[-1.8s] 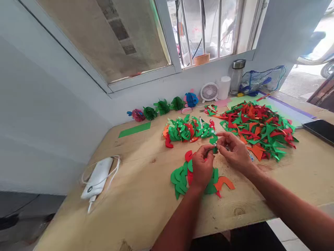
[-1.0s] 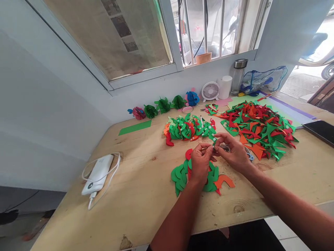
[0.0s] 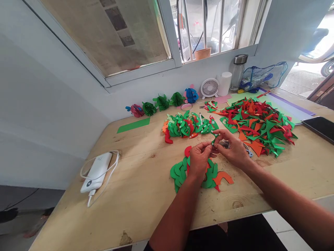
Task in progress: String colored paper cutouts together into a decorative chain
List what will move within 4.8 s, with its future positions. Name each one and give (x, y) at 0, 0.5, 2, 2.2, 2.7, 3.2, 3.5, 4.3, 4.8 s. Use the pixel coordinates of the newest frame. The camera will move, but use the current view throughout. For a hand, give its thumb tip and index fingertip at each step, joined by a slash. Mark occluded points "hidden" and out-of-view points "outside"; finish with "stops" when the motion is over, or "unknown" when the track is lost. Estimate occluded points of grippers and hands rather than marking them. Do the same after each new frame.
green curved paper cutout: (214, 140) (215, 140) (212, 139) (213, 139) (217, 142) (212, 135) (209, 138) (208, 143) (207, 144)
left hand: (214, 144)/(216, 144) (214, 144)/(215, 144) (209, 143)/(210, 144) (209, 142)/(209, 144) (215, 143)/(215, 149) (211, 143)/(208, 139) (211, 144)/(204, 139) (209, 144)/(203, 137) (210, 146)/(206, 137)
right hand: (217, 144)/(213, 134) (216, 145)/(212, 134) (218, 142)/(214, 132) (225, 135)/(227, 123) (219, 138)/(222, 122) (216, 141)/(218, 126) (213, 146)/(212, 132) stops

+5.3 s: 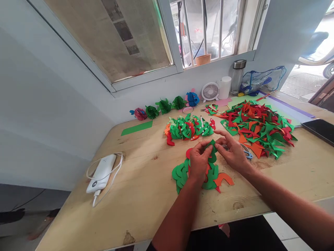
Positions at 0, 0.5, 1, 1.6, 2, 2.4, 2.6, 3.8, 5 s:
left hand: (214, 145)/(213, 143) (208, 144)/(207, 143) (209, 145)/(209, 143) (210, 145)/(210, 143) (210, 144)/(209, 142) (210, 145)/(209, 143) (210, 144)/(209, 142) (208, 144)/(209, 143) (207, 143)/(214, 147)
right hand: (215, 145)/(213, 132) (216, 144)/(212, 135) (214, 145)/(210, 145) (213, 144)/(210, 144) (214, 145)/(210, 144) (213, 144)/(210, 144) (213, 144)/(209, 144) (213, 144)/(209, 144) (215, 142)/(216, 146)

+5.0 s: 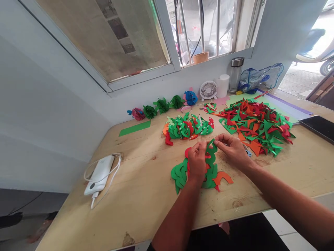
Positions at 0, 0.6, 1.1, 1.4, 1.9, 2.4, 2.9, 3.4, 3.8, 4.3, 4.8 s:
green curved paper cutout: (211, 146) (214, 148) (213, 146) (207, 146) (199, 147) (202, 148) (219, 149) (215, 150) (213, 151) stops
small thread snips: (247, 150) (247, 150) (247, 150) (247, 150) (226, 146) (228, 146) (248, 127) (260, 119) (257, 121) (245, 131) (244, 131)
thin white tape roll: hidden (234, 152) (234, 152) (234, 152) (234, 152) (234, 152) (234, 152) (236, 151) (222, 143) (220, 141) (223, 144)
left hand: (205, 142)/(212, 146) (215, 146)/(215, 148) (214, 146)/(214, 147) (208, 143)/(206, 144) (197, 141)/(196, 139) (203, 143)/(201, 140) (228, 156)/(227, 153) (235, 163)/(240, 164) (221, 153)/(223, 152) (220, 154)/(219, 153) (224, 154)/(222, 145)
right hand: (213, 141)/(215, 145) (217, 137)/(215, 144) (225, 130)/(223, 132) (230, 132)/(228, 134) (227, 145)/(230, 144) (228, 147)/(228, 146) (238, 127)/(240, 132) (243, 123)/(245, 128) (240, 123)/(240, 125) (230, 130)/(230, 127) (228, 134)/(228, 129)

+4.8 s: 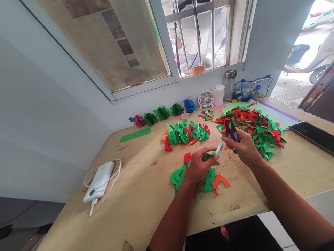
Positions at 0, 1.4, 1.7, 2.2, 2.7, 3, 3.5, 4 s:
green curved paper cutout: (208, 156) (196, 151) stops
small thread snips: (232, 135) (224, 142) (223, 144) (220, 142) stops
thin white tape roll: (219, 149) (205, 158) stops
left hand: (220, 157)/(218, 149) (207, 150)/(208, 146) (207, 150)/(208, 147) (209, 152)/(209, 148) (208, 151)/(209, 149) (209, 150)/(209, 148) (206, 149)/(206, 149) (208, 151)/(208, 151)
right hand: (222, 138)/(223, 134) (223, 134)/(216, 146) (219, 139)/(214, 149) (218, 140)/(214, 151) (218, 142)/(215, 150) (217, 141)/(215, 149) (216, 142)/(215, 148) (214, 145)/(213, 151)

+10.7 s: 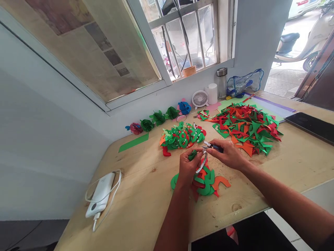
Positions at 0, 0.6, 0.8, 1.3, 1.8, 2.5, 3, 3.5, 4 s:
green curved paper cutout: (192, 155) (190, 154) (190, 154) (191, 154) (194, 154) (211, 147) (223, 145) (194, 147) (191, 151)
small thread snips: (214, 147) (213, 149) (213, 148) (213, 148) (214, 146) (223, 135) (228, 131) (217, 141) (209, 151)
thin white tape roll: (201, 162) (200, 161) (200, 161) (201, 161) (201, 157) hidden hidden (223, 157) hidden
left hand: (203, 151)/(203, 151) (201, 149)/(201, 148) (201, 149)/(201, 148) (201, 150)/(202, 149) (205, 151)/(203, 146) (214, 149)/(215, 142) (229, 149)/(225, 135) (202, 145)/(203, 143) (198, 147)/(200, 145)
right hand: (207, 150)/(209, 152) (206, 153)/(206, 152) (206, 153)/(206, 153) (207, 150)/(211, 154) (209, 147)/(213, 150) (217, 136)/(219, 135) (223, 131)/(225, 131) (213, 143)/(216, 141) (206, 154)/(209, 151)

